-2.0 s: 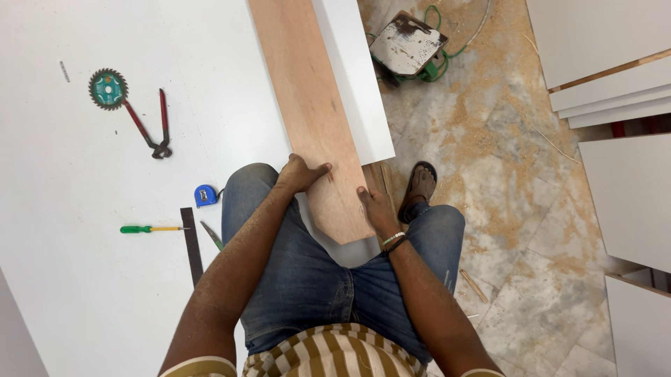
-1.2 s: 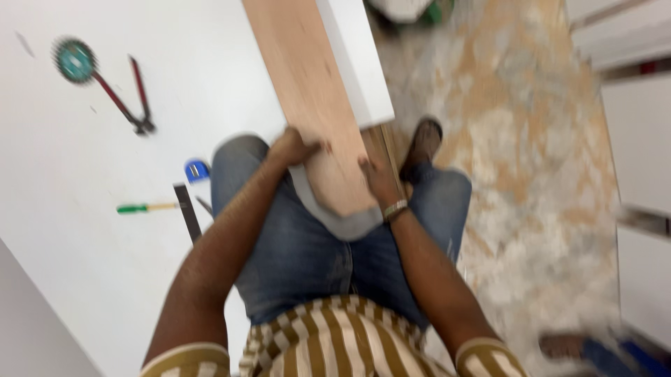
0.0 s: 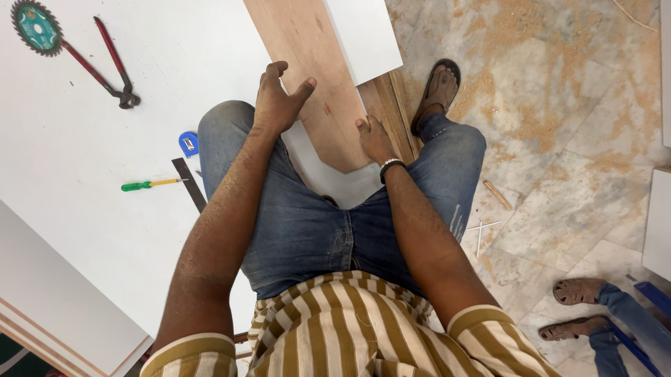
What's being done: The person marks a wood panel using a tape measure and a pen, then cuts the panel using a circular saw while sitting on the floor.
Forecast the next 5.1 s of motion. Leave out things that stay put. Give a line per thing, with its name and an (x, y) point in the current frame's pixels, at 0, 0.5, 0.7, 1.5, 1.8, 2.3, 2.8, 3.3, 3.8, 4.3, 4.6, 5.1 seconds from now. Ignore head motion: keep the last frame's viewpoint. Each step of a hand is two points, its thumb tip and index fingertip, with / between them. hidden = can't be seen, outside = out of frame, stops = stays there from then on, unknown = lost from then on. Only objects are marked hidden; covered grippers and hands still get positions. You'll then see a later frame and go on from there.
long plywood plank: (312, 68) (314, 78) (305, 51) (296, 41) (312, 74) (302, 60) (293, 38) (294, 26) (290, 24) (293, 35) (308, 72) (310, 83)
left hand: (313, 82)/(282, 65) (320, 82)/(279, 63) (324, 84)/(278, 68) (321, 93)/(275, 79) (321, 95)/(276, 79) (320, 98)/(273, 81) (317, 94)/(272, 77) (317, 91)/(273, 76) (315, 99)/(276, 86) (312, 97)/(272, 83) (315, 96)/(276, 84) (316, 105)/(285, 97)
right hand: (359, 120)/(366, 119) (358, 117)/(361, 109) (357, 112)/(358, 112) (353, 106)/(355, 106) (355, 107)/(357, 103) (355, 105)/(355, 98) (348, 100)/(349, 101) (346, 100)/(348, 103) (343, 106)/(346, 110) (344, 103)/(349, 110) (344, 106)/(350, 111) (349, 107)/(354, 103)

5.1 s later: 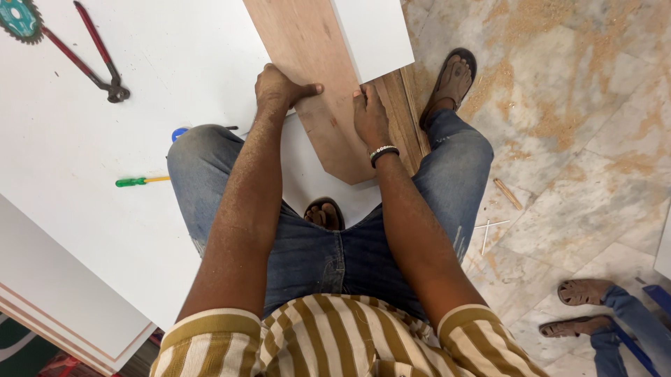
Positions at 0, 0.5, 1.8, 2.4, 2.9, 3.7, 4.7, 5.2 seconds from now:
long plywood plank: (315, 65) (311, 63) (282, 16) outside outside outside outside outside
left hand: (322, 90)/(287, 80) (322, 89)/(282, 77) (312, 93)/(271, 75) outside outside outside outside outside
right hand: (356, 92)/(361, 88) (357, 91)/(360, 85) (346, 93)/(347, 95) (335, 54)/(341, 50) (317, 36)/(321, 43) (314, 30)/(318, 41) (314, 15)/(320, 16) outside/(328, 3)

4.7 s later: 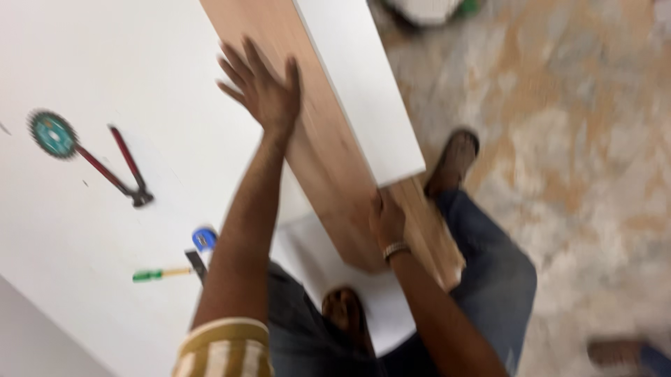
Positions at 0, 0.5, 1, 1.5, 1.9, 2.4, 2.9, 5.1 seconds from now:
long plywood plank: (306, 120) (340, 159) (335, 142) (291, 102) (269, 62) (290, 116) (315, 89) (396, 164)
green circular saw with wooden base: (428, 10) (428, 10) (428, 10) (428, 10) (428, 10) hidden hidden (533, 49)
left hand: (294, 59)/(243, 38) (291, 86)/(246, 82) (285, 88)/(242, 77) (290, 89)/(252, 76) (300, 84)/(262, 68) (291, 104)/(251, 95) (281, 96)/(243, 86) (318, 126)/(285, 115)
right hand: (374, 195)/(377, 190) (385, 187)/(385, 185) (388, 186)/(388, 188) (390, 188)/(391, 188) (390, 190)/(390, 193) (397, 203)/(400, 202) (416, 184)/(417, 187) (545, 26)/(528, 36)

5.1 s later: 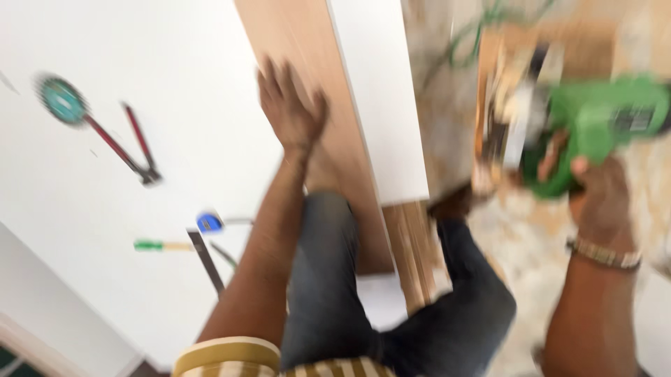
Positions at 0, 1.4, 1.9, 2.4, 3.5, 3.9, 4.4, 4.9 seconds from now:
green circular saw with wooden base: (561, 115) (438, 270) (435, 260) (432, 250) (427, 238) (434, 216) (450, 191) (456, 155)
right hand: (580, 149)/(562, 139) (448, 340)/(426, 308) (443, 327)/(423, 297) (437, 323)/(419, 295) (426, 302)/(403, 275) (438, 292)/(417, 272) (455, 279)/(427, 245) (470, 242)/(437, 215)

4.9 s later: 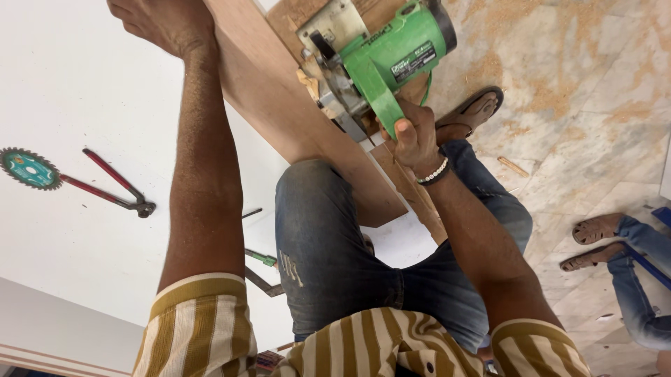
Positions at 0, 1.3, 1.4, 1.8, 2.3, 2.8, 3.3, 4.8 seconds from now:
green circular saw with wooden base: (372, 61) (357, 8) (356, 6) (355, 16) (367, 44) (360, 27) outside outside
right hand: (404, 119)/(382, 123) (395, 48)/(366, 59) (392, 46)/(364, 57) (394, 73)/(367, 77) (407, 109)/(378, 110) (399, 93)/(372, 98) (390, 56)/(364, 68) outside

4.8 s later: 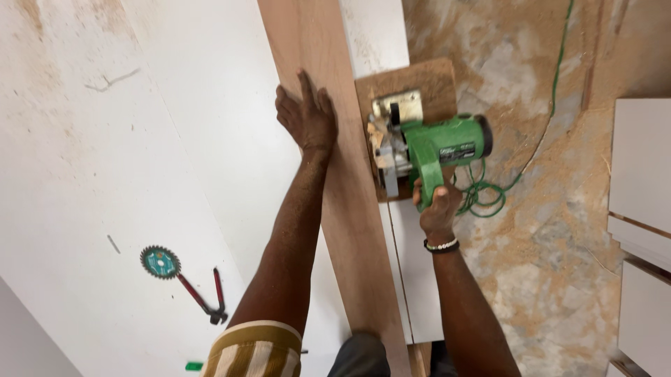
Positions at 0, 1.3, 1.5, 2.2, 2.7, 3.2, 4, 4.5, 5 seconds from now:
green circular saw with wooden base: (419, 140) (418, 130) (419, 114) (430, 82) (446, 78) (430, 107) (427, 68) (424, 24) outside
left hand: (324, 97)/(300, 76) (336, 114)/(323, 113) (340, 115)/(318, 99) (351, 140)/(329, 118) (355, 138)/(336, 115) (354, 167)/(333, 150) (329, 35)/(301, 15) stops
right hand: (447, 189)/(418, 186) (447, 141)/(418, 137) (445, 137)/(415, 133) (456, 116)/(424, 120) (468, 119)/(433, 123) (452, 149)/(422, 149) (449, 115)/(417, 121) (446, 69)/(414, 81) (446, 25)/(413, 42)

